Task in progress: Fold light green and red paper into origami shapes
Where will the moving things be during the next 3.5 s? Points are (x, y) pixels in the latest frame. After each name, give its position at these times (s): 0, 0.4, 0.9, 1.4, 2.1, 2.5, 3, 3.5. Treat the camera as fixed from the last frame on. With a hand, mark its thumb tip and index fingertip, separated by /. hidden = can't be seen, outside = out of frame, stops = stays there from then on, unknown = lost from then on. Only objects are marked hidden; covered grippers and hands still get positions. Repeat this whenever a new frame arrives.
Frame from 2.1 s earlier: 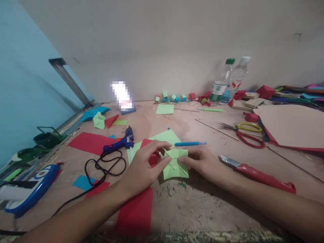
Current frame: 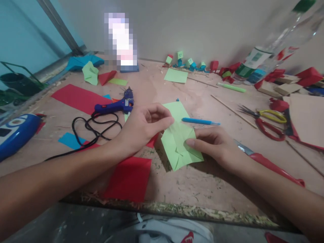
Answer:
folded light green origami paper: (180, 145) (179, 144) (183, 148) (180, 139) (186, 142) (189, 145) (190, 144) (187, 141)
left hand: (180, 121)/(173, 122) (180, 120)/(173, 121) (185, 139)/(178, 138) (182, 133)/(181, 121) (188, 144)/(187, 130) (186, 150)/(188, 135) (188, 149)/(188, 136) (186, 136)/(182, 121)
right hand: (185, 141)/(185, 151) (184, 141)/(183, 150) (184, 140)/(186, 151) (190, 136)/(187, 136) (198, 123)/(200, 126) (199, 123)/(203, 126) (199, 123)/(202, 126) (199, 124)/(199, 137)

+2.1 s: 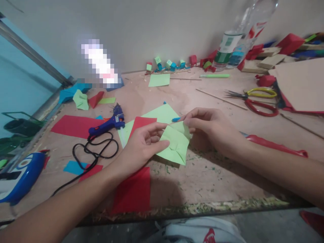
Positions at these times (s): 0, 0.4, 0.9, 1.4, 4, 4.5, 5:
folded light green origami paper: (175, 143) (178, 145) (178, 144) (174, 142) (169, 147) (171, 141) (177, 134)
left hand: (176, 145)/(175, 130) (176, 151)/(176, 135) (177, 150)/(176, 136) (172, 138)/(167, 123) unknown
right hand: (182, 122)/(185, 124) (182, 122)/(187, 123) (181, 122)/(186, 124) (179, 124)/(184, 135) (170, 142)/(171, 133) (173, 135)/(175, 129) (174, 130)/(179, 127)

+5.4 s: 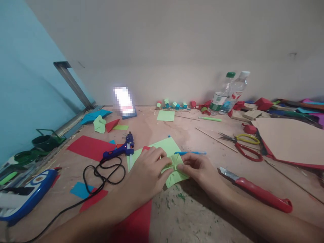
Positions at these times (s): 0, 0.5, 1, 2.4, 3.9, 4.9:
folded light green origami paper: (175, 171) (170, 175) (171, 170) (170, 172) (175, 172) (175, 172)
left hand: (170, 166)/(171, 167) (163, 156)/(161, 157) (165, 154)/(164, 157) (168, 159)/(167, 162) (172, 165)/(166, 166) (166, 165)/(168, 164)
right hand: (175, 165)/(178, 165) (173, 171)/(180, 175) (175, 166)/(177, 170) (169, 171)/(169, 172) (176, 161)/(172, 162) (177, 162)/(175, 170)

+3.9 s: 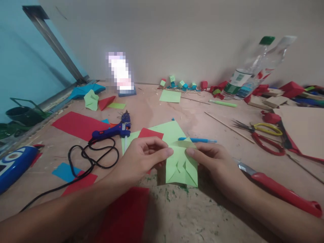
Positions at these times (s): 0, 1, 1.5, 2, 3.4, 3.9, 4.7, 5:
folded light green origami paper: (181, 163) (181, 163) (186, 161) (187, 156) (182, 165) (180, 173) (176, 163) (178, 163)
left hand: (178, 154)/(170, 155) (171, 154)/(174, 153) (169, 168)/(176, 170) (175, 190)/(173, 193) (173, 155)/(171, 143) (178, 165)/(180, 157) (175, 153)/(175, 152) (173, 153)/(179, 150)
right hand: (184, 150)/(177, 151) (184, 151)/(181, 161) (184, 148)/(183, 159) (190, 144)/(188, 152) (184, 155)/(182, 153) (180, 162)/(173, 147) (184, 156)/(176, 149) (187, 156)/(180, 148)

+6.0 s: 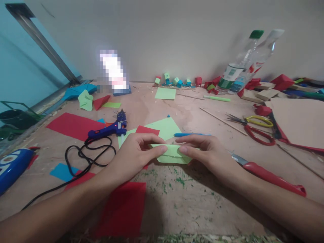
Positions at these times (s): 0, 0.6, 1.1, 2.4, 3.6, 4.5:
folded light green origami paper: (173, 154) (174, 154) (175, 164) (169, 153) (170, 160) (174, 149)
left hand: (171, 149)/(168, 151) (166, 142)/(164, 149) (172, 150)/(169, 160) (161, 130)/(155, 136) unknown
right hand: (178, 147)/(173, 144) (179, 146)/(181, 157) (175, 155)/(181, 168) (178, 153)/(181, 166) (178, 159)/(174, 125) (179, 146)/(172, 146)

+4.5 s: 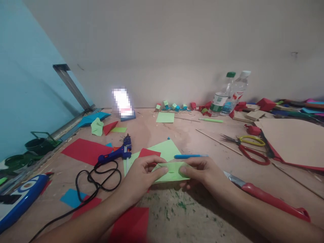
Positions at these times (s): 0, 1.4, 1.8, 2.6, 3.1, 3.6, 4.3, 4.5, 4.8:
folded light green origami paper: (172, 171) (171, 173) (170, 173) (171, 177) (172, 190) (173, 179) (171, 166) (173, 162) (176, 162)
left hand: (173, 171)/(168, 167) (170, 170)/(169, 167) (167, 165)/(165, 169) (167, 170)/(163, 179) (173, 181)/(172, 189) (168, 169)/(165, 181) (162, 155)/(159, 162) (160, 154)/(159, 158) (163, 160)/(163, 159)
right hand: (176, 168)/(171, 168) (175, 172)/(172, 173) (177, 166)/(175, 174) (177, 167)/(180, 178) (172, 182)/(172, 188) (177, 170)/(178, 177) (180, 159)/(185, 166) (183, 154)/(186, 160) (181, 160)/(182, 164)

